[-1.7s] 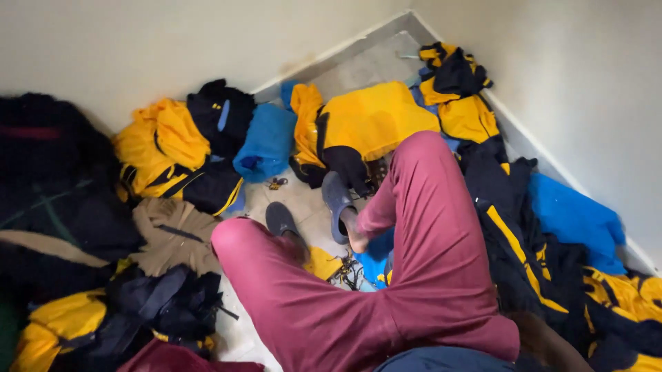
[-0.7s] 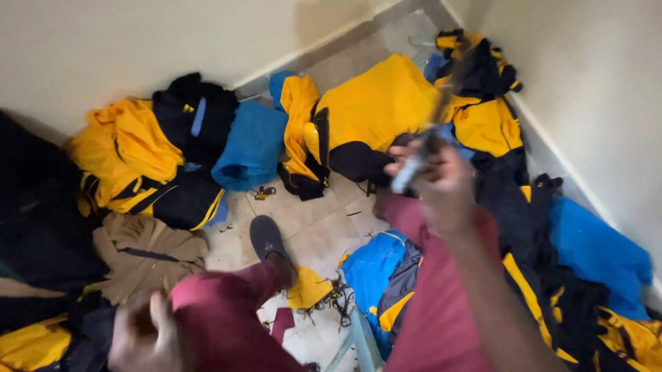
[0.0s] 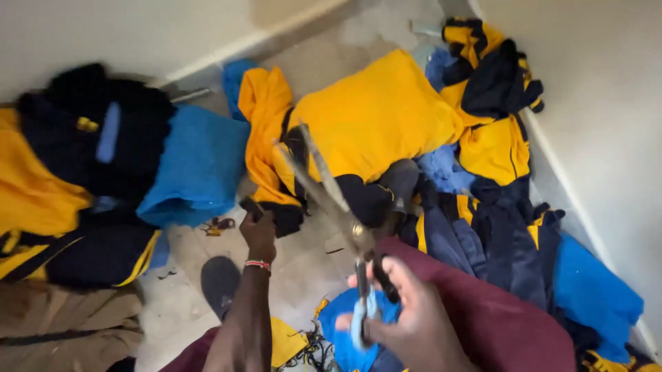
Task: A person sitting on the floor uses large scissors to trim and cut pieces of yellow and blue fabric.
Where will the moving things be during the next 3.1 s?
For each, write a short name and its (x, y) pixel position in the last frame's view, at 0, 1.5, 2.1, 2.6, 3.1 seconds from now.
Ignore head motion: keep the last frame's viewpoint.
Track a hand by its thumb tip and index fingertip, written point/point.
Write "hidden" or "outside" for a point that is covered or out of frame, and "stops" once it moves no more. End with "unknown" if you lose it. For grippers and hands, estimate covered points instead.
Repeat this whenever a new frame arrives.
large scissors with blue-wrapped handle: (355, 229) hidden outside hidden outside
yellow hemmed fabric garment: (268, 134) outside outside hidden outside
right hand: (338, 327)/(356, 285) outside outside unknown

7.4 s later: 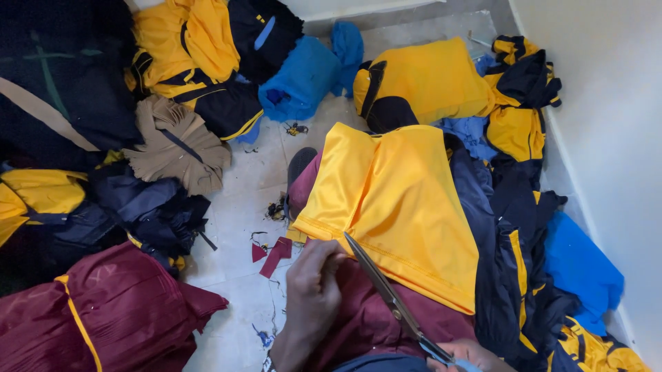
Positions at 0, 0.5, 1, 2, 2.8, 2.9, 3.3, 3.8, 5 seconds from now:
large scissors with blue-wrapped handle: hidden hidden hidden (367, 214) (411, 170) (399, 163) (398, 146) (381, 156) hidden
yellow hemmed fabric garment: (393, 212) (394, 212) (390, 211) (392, 202) (399, 209) (404, 203) (399, 201) (398, 201) (396, 211)
left hand: (336, 253)/(342, 254) (327, 252)/(321, 244) (321, 247)/(324, 248) (318, 250)/(315, 220) (360, 203)/(367, 179) (358, 203)/(369, 183) (355, 231)/(364, 215) (327, 225)/(335, 222) (309, 217)/(317, 219)

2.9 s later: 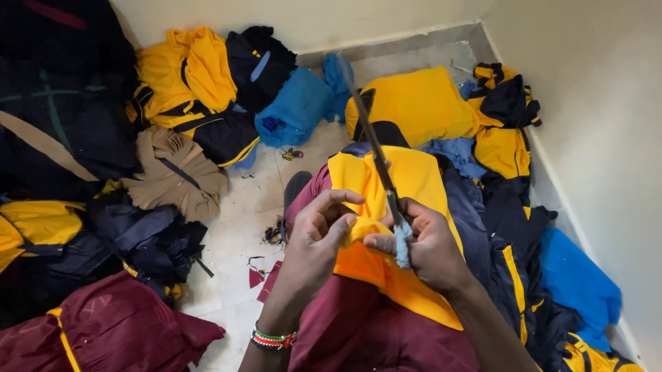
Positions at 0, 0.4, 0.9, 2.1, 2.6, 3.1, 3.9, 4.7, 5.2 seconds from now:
large scissors with blue-wrapped handle: (387, 181) (385, 165) (371, 176) hidden hidden (375, 297) (429, 123) (618, 246) (429, 246)
yellow hemmed fabric garment: (393, 217) (388, 215) (389, 216) (387, 225) (385, 223) (384, 222) (375, 222) (421, 208) (420, 217)
left hand: (350, 218)/(359, 199) (349, 246)/(357, 230) (322, 241)/(329, 239) (305, 235)/(312, 237) (304, 237)/(309, 238) (298, 242)/(303, 243) (300, 248)/(297, 241) (312, 198)/(300, 190) (317, 249)/(331, 229)
right hand: (367, 242)/(387, 225) (370, 231)/(385, 219) (356, 229)/(371, 223) unknown

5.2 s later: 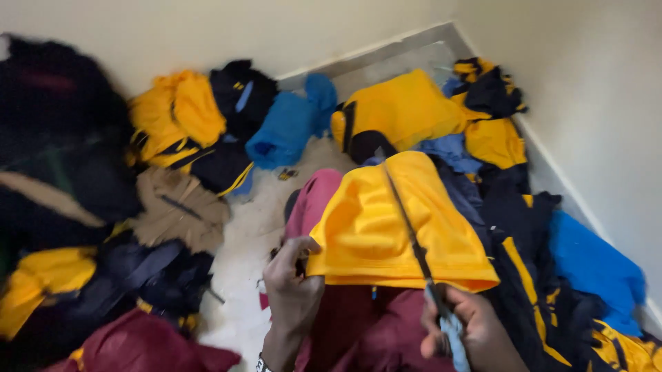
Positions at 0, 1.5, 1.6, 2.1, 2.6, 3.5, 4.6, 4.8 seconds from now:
large scissors with blue-wrapped handle: (418, 253) (333, 194) (396, 185) outside (412, 271) (458, 197) (461, 333) (443, 322)
yellow hemmed fabric garment: (398, 227) (401, 213) (384, 222) (440, 194) (353, 248) (349, 237) (333, 246) (335, 245)
left hand: (304, 271)/(313, 251) (338, 260)/(315, 244) (336, 246)/(329, 233) (308, 188)/(309, 174) (259, 237)/(260, 226) (333, 237)/(336, 253) (358, 292)/(350, 261) (362, 296)/(359, 271)
right hand: (427, 322)/(438, 308) (350, 252)/(354, 237) (380, 221)/(383, 203) (608, 231)/(655, 227) (398, 327)/(418, 323) (435, 254)/(451, 254) outside/(495, 371) (489, 370)/(466, 339)

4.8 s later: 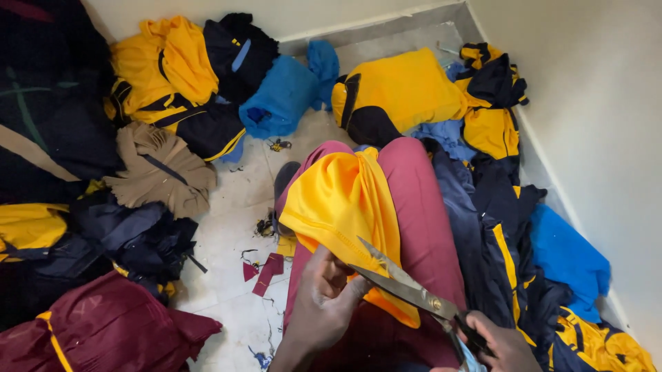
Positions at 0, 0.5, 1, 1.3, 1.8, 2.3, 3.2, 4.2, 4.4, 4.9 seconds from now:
large scissors with blue-wrapped handle: (432, 303) (429, 297) (421, 205) (343, 213) (527, 30) outside (385, 205) (402, 267) (397, 261) (402, 267)
yellow hemmed fabric garment: (344, 217) (346, 220) (364, 228) (373, 210) (396, 176) (488, 85) (354, 181) (356, 171) stops
left hand: (371, 271)/(368, 246) (379, 281)/(370, 262) (448, 325)/(464, 300) (428, 321)/(446, 312) (321, 178)/(318, 167) (343, 15)/outside (339, 199)/(331, 213) (367, 228)/(354, 183) (368, 229)/(358, 194) (369, 234)/(361, 200)
right hand: (473, 350)/(454, 320) (430, 370)/(460, 339) (407, 280)/(430, 260) (362, 269)/(391, 239) (492, 100)/(520, 85) outside (360, 264)/(378, 259) (416, 323)/(422, 306) (402, 324)/(414, 296) (409, 328)/(422, 311)

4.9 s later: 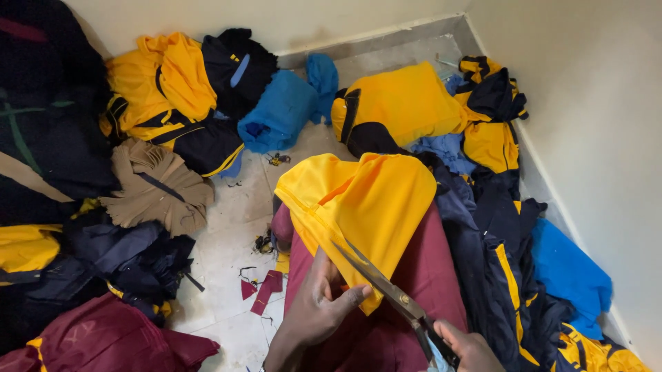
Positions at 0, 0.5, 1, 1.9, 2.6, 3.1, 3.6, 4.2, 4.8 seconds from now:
large scissors with blue-wrapped handle: (402, 301) (400, 301) (400, 299) (415, 306) (450, 352) (494, 362) (495, 351) (506, 356) (508, 358)
yellow hemmed fabric garment: (355, 214) (354, 214) (356, 216) (363, 219) (444, 212) (490, 228) (489, 229) (508, 227) (513, 230)
left hand: (370, 284)/(362, 243) (370, 288)/(360, 244) (377, 294)/(360, 243) (378, 288)/(372, 256) (459, 299)/(453, 257) (518, 321)/(519, 283) (515, 323)/(514, 294) (525, 299)/(523, 284) (521, 307)/(520, 289)
right hand: (411, 368)/(424, 348) (412, 366)/(438, 350) (412, 366)/(422, 347) (445, 343)/(431, 350) outside outside outside outside outside

